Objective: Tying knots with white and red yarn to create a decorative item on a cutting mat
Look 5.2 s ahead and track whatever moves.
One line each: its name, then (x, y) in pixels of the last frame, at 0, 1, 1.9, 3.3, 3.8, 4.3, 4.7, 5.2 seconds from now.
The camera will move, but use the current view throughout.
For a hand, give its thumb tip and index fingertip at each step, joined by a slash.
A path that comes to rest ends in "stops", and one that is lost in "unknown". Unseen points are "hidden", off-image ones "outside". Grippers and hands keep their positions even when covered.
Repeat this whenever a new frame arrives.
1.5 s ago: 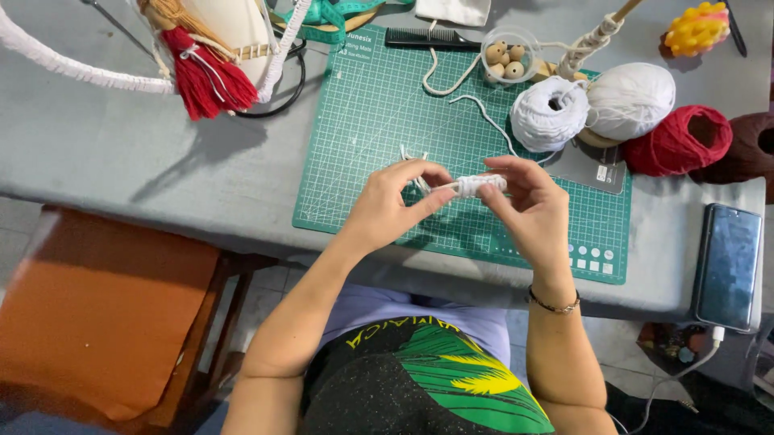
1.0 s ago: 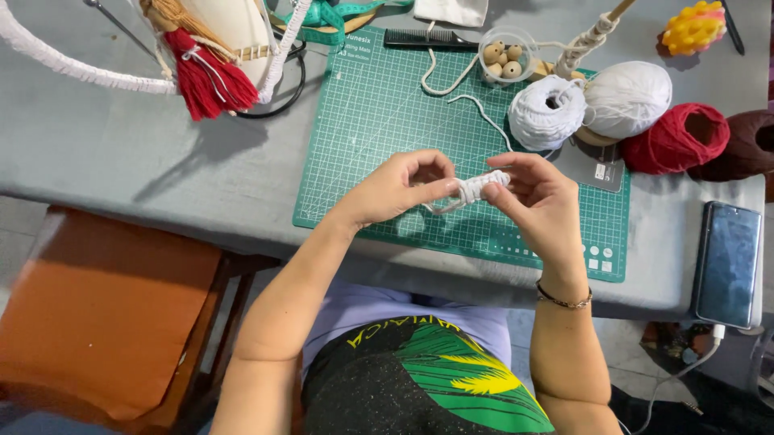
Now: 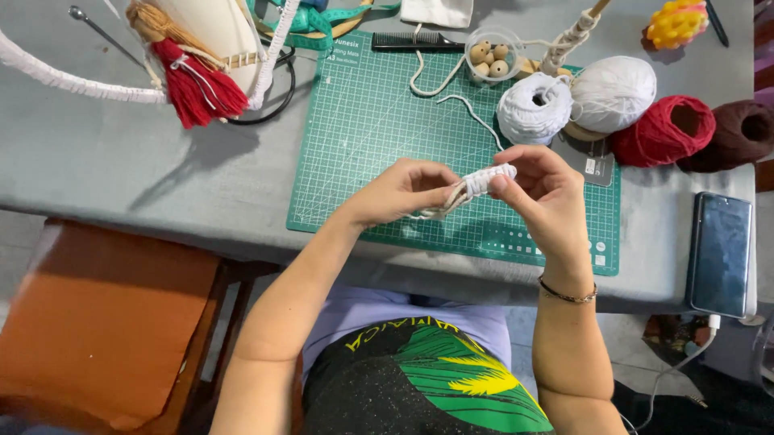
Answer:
white knotted cord piece: (481, 181) (447, 212) (442, 213) (443, 219) (442, 213) (454, 226) stops
left hand: (458, 193)/(467, 193) (413, 211)/(412, 198) (445, 213)/(430, 198) (444, 205)/(439, 202) (438, 212)/(429, 196) (456, 232)/(454, 218) (454, 232)/(451, 220) (436, 239)/(425, 221)
right hand: (489, 179)/(497, 156) (455, 222)/(459, 212) (455, 206)/(461, 200) (452, 209)/(452, 206) (452, 210)/(458, 194) (466, 204)/(465, 197) (502, 265)/(509, 245) (461, 240)/(458, 219)

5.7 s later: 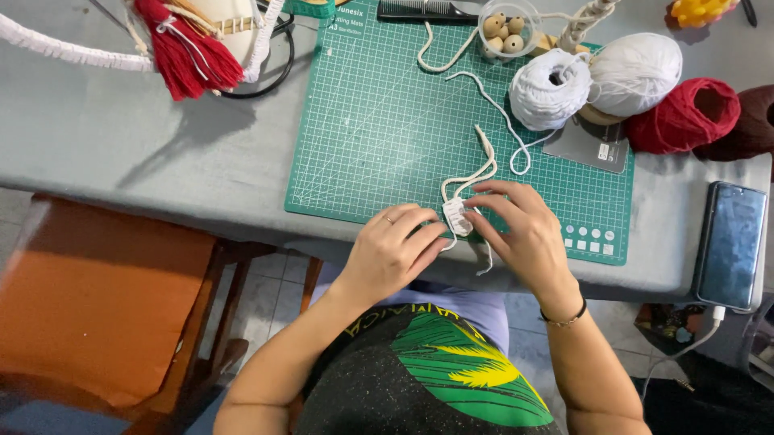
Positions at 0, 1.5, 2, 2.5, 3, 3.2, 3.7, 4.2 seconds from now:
white knotted cord piece: (456, 214) (467, 212) (474, 222) (479, 210) (473, 197) (454, 198) (450, 188) (446, 192)
left hand: (446, 239)/(444, 228) (451, 243)/(463, 225) (461, 197)/(473, 195) (474, 193)/(468, 183) (468, 170)/(464, 160) (460, 153)/(451, 146) (460, 141)/(451, 129) (455, 103)/(456, 99)
right hand: (467, 214)/(465, 201) (443, 241)/(461, 212) (471, 238)/(492, 202) (467, 212)/(485, 184) (475, 204)/(478, 184) (465, 212)/(470, 200) (435, 232)/(432, 199) (426, 244)/(434, 204)

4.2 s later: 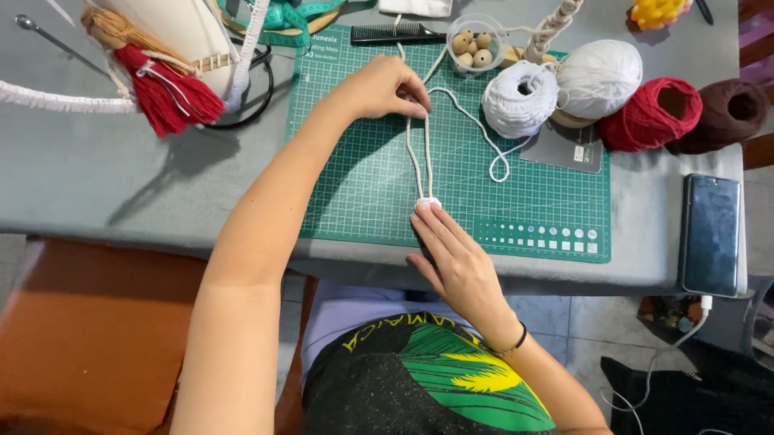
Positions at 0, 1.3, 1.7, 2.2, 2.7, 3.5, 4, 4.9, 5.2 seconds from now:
red yarn spool: (649, 115) (548, 150) (575, 168) (590, 185) (552, 192) (614, 172) stops
left hand: (427, 117)/(428, 113) (524, 191)/(530, 170) (460, 171)/(458, 189) (405, 111)/(402, 135) (346, 99)/(351, 130) (338, 173)/(357, 188) (475, 161)/(470, 173) (451, 156)/(444, 167) (447, 146)/(446, 155)
right hand: (409, 255)/(413, 216) (566, 189)/(559, 168) (562, 194)/(590, 186) (622, 223)/(625, 194) (554, 225)/(575, 204) (598, 175)/(651, 169) (473, 162)/(476, 139) (457, 171)/(457, 161) (462, 165)/(465, 157)

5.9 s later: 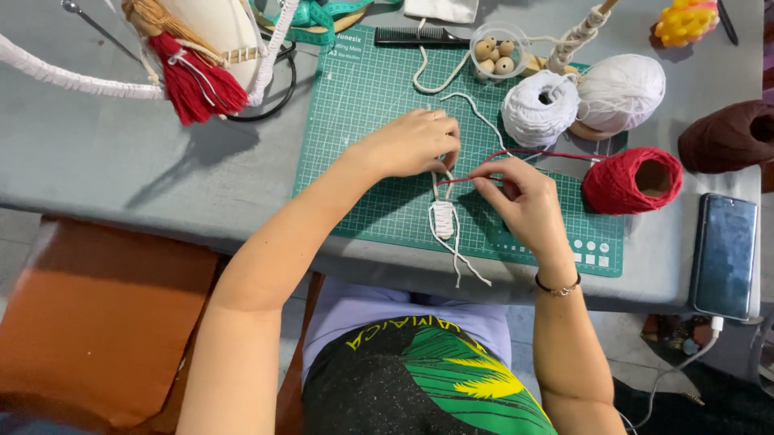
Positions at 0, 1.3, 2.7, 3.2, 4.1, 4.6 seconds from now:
white knotted cord piece: (443, 217) (446, 204) (445, 205) (446, 200) stops
left hand: (446, 172)/(443, 165) (440, 165)/(438, 162) (449, 159)/(455, 159) (450, 154)/(453, 158) (456, 156)/(457, 152) (453, 159)/(454, 152)
right hand: (473, 179)/(471, 172) (452, 170)/(459, 156) (453, 171)/(464, 160) (487, 164)/(490, 155) (414, 206)/(409, 193) (456, 169)/(457, 161)

